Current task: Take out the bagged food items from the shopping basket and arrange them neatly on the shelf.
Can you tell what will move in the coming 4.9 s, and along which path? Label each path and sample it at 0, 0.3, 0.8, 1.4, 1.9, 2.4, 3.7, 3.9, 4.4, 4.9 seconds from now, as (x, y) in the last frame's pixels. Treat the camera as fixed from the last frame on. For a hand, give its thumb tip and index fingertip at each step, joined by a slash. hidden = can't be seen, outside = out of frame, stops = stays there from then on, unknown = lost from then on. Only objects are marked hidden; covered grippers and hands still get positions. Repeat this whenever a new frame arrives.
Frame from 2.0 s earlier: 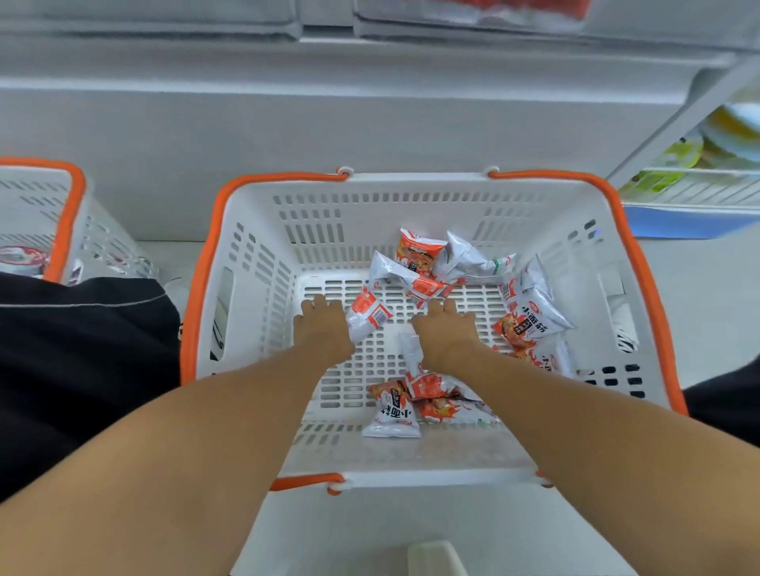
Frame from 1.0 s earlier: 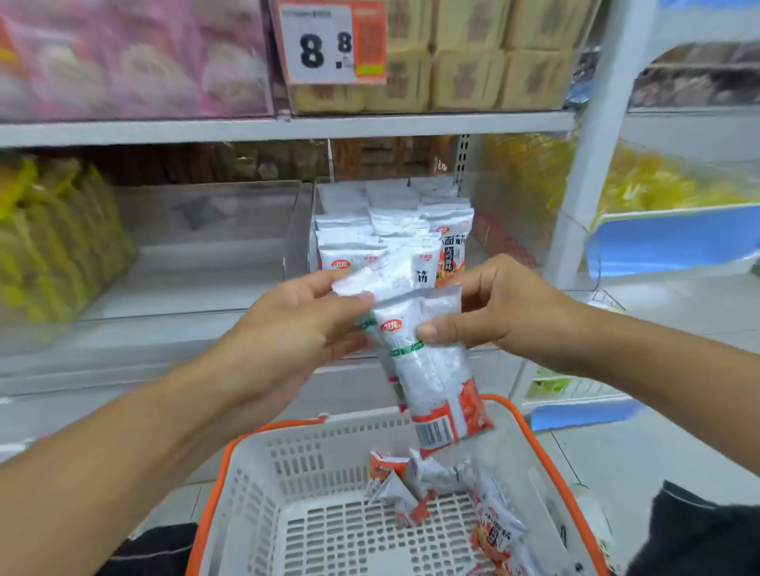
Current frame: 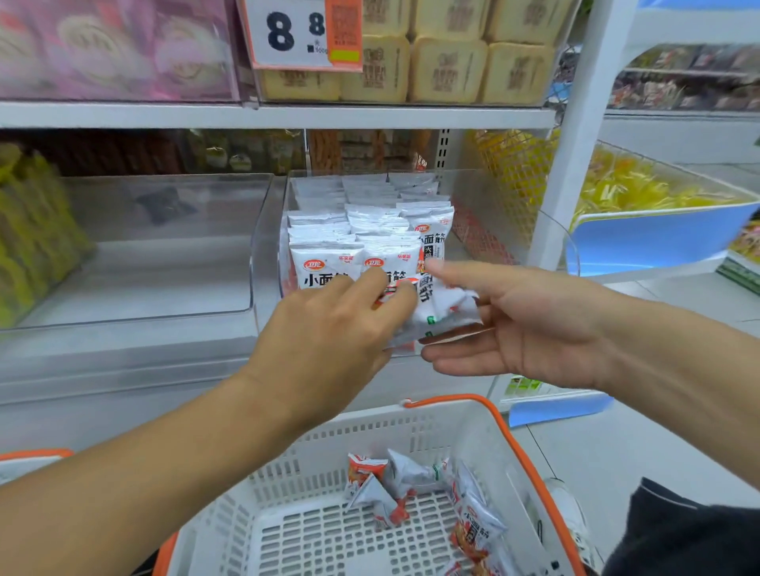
white and orange snack packet: (416, 297) (419, 308) (432, 261) (440, 253) (440, 256) hidden hidden hidden hidden hidden
white and orange snack packet: (437, 316) (432, 321) (460, 282) (440, 269) stops
white and orange snack packet: outside outside outside outside outside outside (334, 444) (368, 419) (373, 343) (358, 329)
white and orange snack packet: hidden hidden hidden hidden hidden outside (456, 387) (473, 417) (462, 431) (480, 413)
left hand: (372, 346)/(389, 299) (445, 371)/(405, 275) (458, 342)/(425, 298) (358, 303)/(350, 251) (371, 297)/(363, 246) outside (328, 474)/(321, 451) (342, 439)/(334, 408) (369, 329)/(372, 307) (370, 342)/(372, 324)
right hand: (425, 268)/(409, 301) (443, 314)/(430, 308) (471, 304)/(467, 266) (439, 272)/(437, 231) (444, 263)/(432, 203) outside/(454, 552) (444, 387)/(412, 367) (430, 409)/(386, 357) (429, 385)/(433, 378) (446, 380)/(416, 325)

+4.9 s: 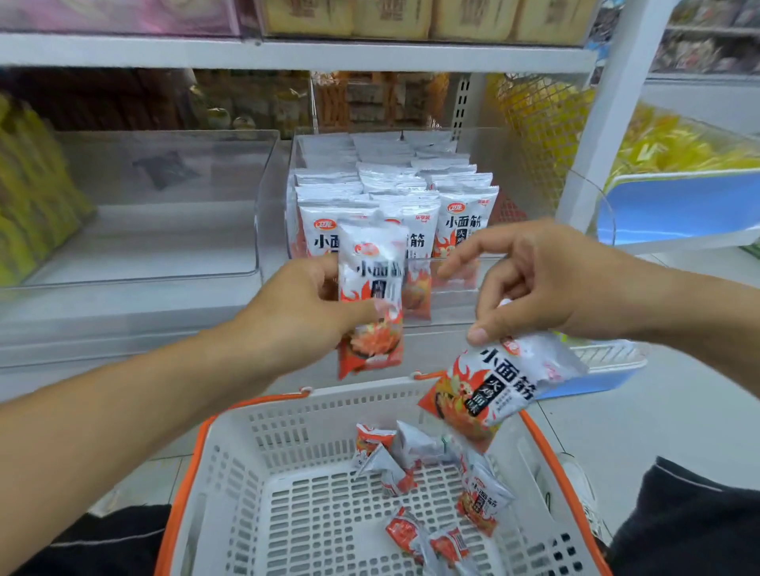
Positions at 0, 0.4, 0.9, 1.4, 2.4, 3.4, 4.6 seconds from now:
white and orange snack packet: (372, 295) (393, 421) (413, 374) (520, 183) (470, 220) hidden hidden
white and orange snack packet: (496, 387) (442, 385) (434, 365) (556, 187) (463, 262) (469, 256) (469, 256)
white and orange snack packet: (386, 468) (386, 468) (386, 468) (386, 468) (386, 468) (406, 470) (367, 432)
white and orange snack packet: (418, 444) (418, 444) (418, 444) (418, 444) (418, 444) (429, 442) (444, 416)
left hand: (385, 309)/(387, 289) (488, 381)/(481, 371) (459, 447)/(442, 373) (459, 285)/(422, 200) (389, 285)/(371, 210) (385, 485)/(411, 445) (418, 368)/(423, 398)
right hand: (471, 349)/(437, 290) (420, 326)/(413, 274) (459, 341)/(437, 323) (559, 219)/(557, 151) (478, 169)/(489, 224) (449, 486)/(430, 475) (434, 386)/(418, 359)

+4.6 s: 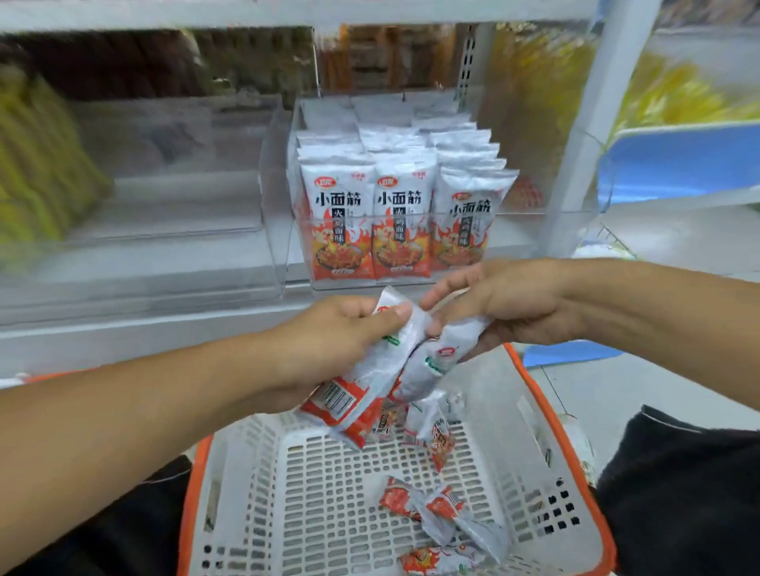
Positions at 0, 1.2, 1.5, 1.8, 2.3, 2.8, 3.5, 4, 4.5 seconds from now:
white and orange snack packet: (366, 371) (400, 286) (397, 279) (413, 278) (416, 263) (686, 9) (482, 120) (495, 102) hidden
white and orange snack packet: (437, 356) (441, 306) (416, 295) (425, 298) (437, 272) (717, 39) (490, 131) (497, 116) (497, 116)
left hand: (413, 314)/(418, 343) (453, 377)/(465, 270) (398, 331)/(405, 277) (384, 320)/(415, 248) (451, 354)/(425, 311) (485, 216)/(466, 135) (453, 202)/(454, 140) (448, 205)/(441, 146) (404, 492)/(389, 446)
right hand: (428, 331)/(415, 308) (444, 276)/(426, 278) (434, 225)/(443, 282) (420, 277)/(413, 278) (461, 273)/(431, 238) (676, 94)/(716, 18) (500, 122)/(484, 95) (532, 144)/(527, 106) (456, 489)/(451, 438)

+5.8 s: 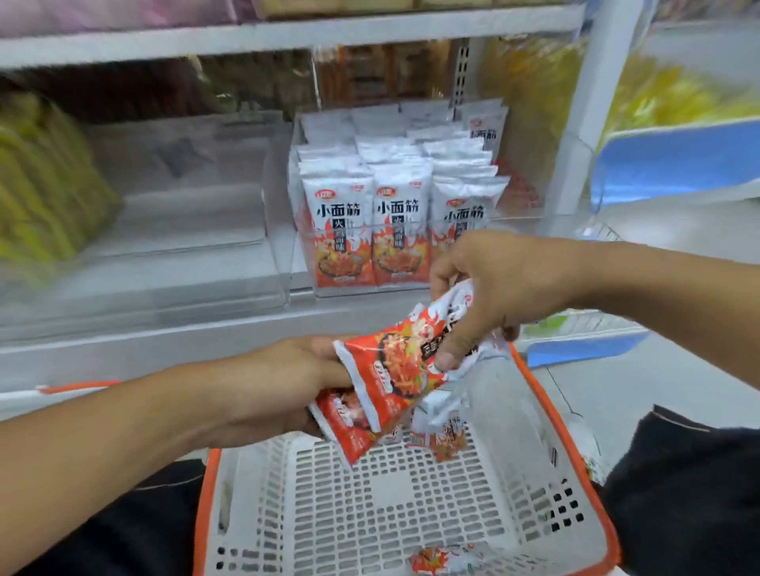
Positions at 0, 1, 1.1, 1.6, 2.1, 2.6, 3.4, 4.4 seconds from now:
white and orange snack packet: (362, 416) (445, 304) (452, 300) (575, 112) (497, 141) (491, 136) hidden hidden
white and orange snack packet: (410, 354) (472, 277) (473, 272) (609, 117) (507, 153) (493, 141) stops
white and orange snack packet: (449, 558) hidden hidden hidden hidden hidden (445, 556) (381, 389)
white and orange snack packet: (446, 436) (446, 436) (446, 436) (446, 436) (446, 436) (446, 436) (461, 464) (416, 409)
left hand: (376, 387)/(405, 383) (461, 333)/(461, 298) (469, 337)/(475, 304) (489, 238)/(473, 153) (421, 213)/(413, 175) (422, 214)/(420, 165) (466, 556)/(427, 551) (399, 398)/(383, 420)
right hand: (440, 374)/(450, 327) (503, 297)/(474, 284) (498, 277)/(475, 273) (607, 166)/(601, 108) (507, 182)/(507, 138) (532, 125)/(516, 115) (438, 462)/(437, 428) (429, 398)/(428, 395)

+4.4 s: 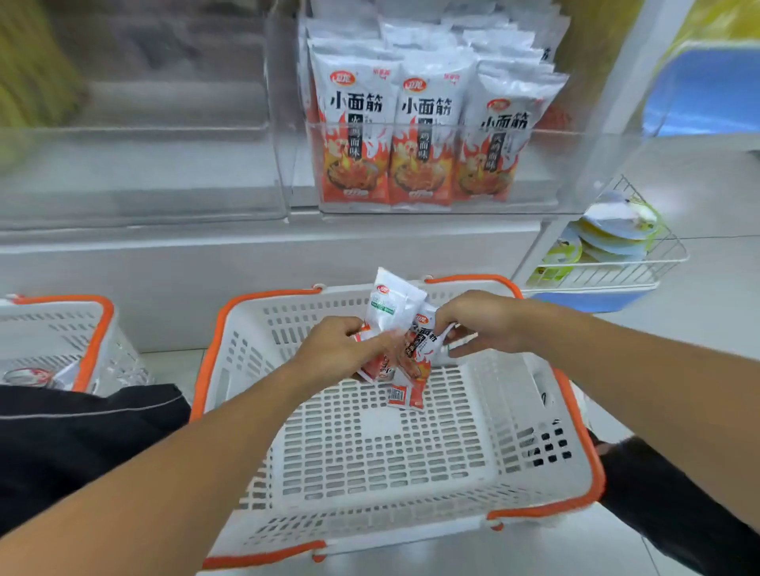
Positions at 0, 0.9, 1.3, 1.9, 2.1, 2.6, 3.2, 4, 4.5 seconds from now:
white and orange snack packet: (386, 321) (436, 207) (459, 215) (509, 176) (637, 82) (553, 89) (555, 152) stops
white and orange snack packet: (419, 344) (465, 236) (484, 255) (499, 152) (605, 35) (550, 66) hidden hidden hidden
white and orange snack packet: (385, 352) (385, 352) (385, 352) (385, 352) (385, 352) (385, 352) (385, 352) (389, 347) (369, 361)
white and orange snack packet: (406, 387) (406, 387) (406, 387) (406, 387) (406, 387) (406, 387) (406, 387) (405, 387) (423, 384)
white and orange snack packet: (449, 348) (449, 348) (449, 348) (449, 348) (449, 348) (449, 348) (449, 348) (422, 355) (417, 348)
left hand: (404, 330)/(384, 352) (447, 212)/(473, 123) (509, 243)/(465, 126) (533, 232)/(473, 218) (595, 177)/(574, 96) (497, 128)/(492, 51) (462, 174)/(466, 142) (403, 359)/(388, 355) (377, 342)/(378, 355)
right hand: (434, 334)/(432, 331) (486, 139)/(463, 186) (473, 164)/(456, 172) (515, 196)/(528, 149) (658, 89)/(668, 45) (544, 102)/(574, 51) (594, 76)/(617, 64) (393, 368)/(425, 349) (418, 373)/(424, 361)

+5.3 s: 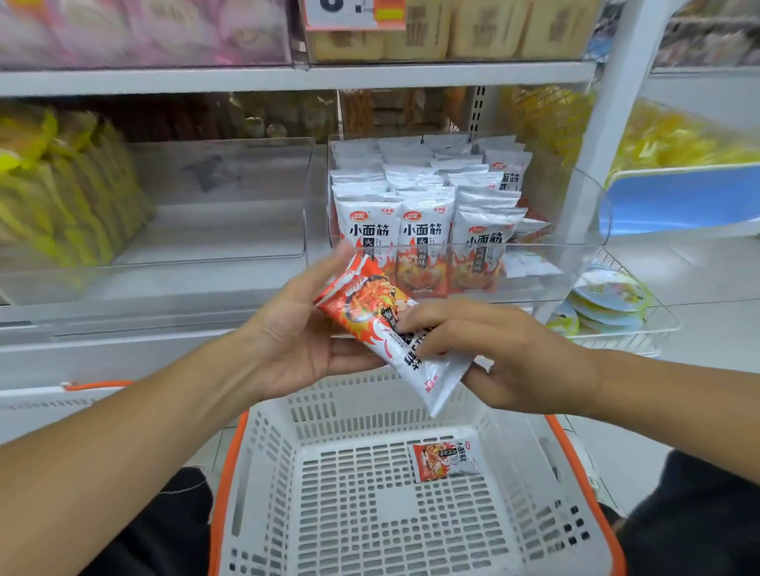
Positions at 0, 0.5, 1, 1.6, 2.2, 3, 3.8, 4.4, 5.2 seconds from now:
white and orange snack packet: (528, 262) (528, 262) (537, 252) (524, 191) (523, 207) (536, 215) stops
white and orange snack packet: (526, 228) (526, 228) (525, 198) (524, 167) hidden hidden hidden (526, 236) (526, 236)
white and orange snack packet: (392, 333) (460, 263) (458, 265) (454, 257) (485, 177) (518, 169) (562, 174) (607, 174) (611, 156)
white and orange snack packet: (374, 311) (434, 230) (440, 237) (438, 230) (467, 158) (513, 153) (537, 150) (574, 156) (593, 129)
left hand: (371, 259)/(396, 307) (465, 280)/(446, 234) (461, 274)/(455, 231) (454, 268)/(455, 225) (485, 183)/(464, 157) (533, 187)/(488, 150) (520, 215)/(468, 216) (503, 213)/(492, 178) (542, 256)/(517, 226)
right hand: (462, 343)/(423, 344) (544, 215)/(549, 213) (520, 253)/(521, 265) (523, 255)/(514, 250) (510, 173)/(538, 171) (531, 196)/(536, 168) (569, 179)/(580, 145) (612, 179)/(605, 136) (623, 168)/(643, 134)

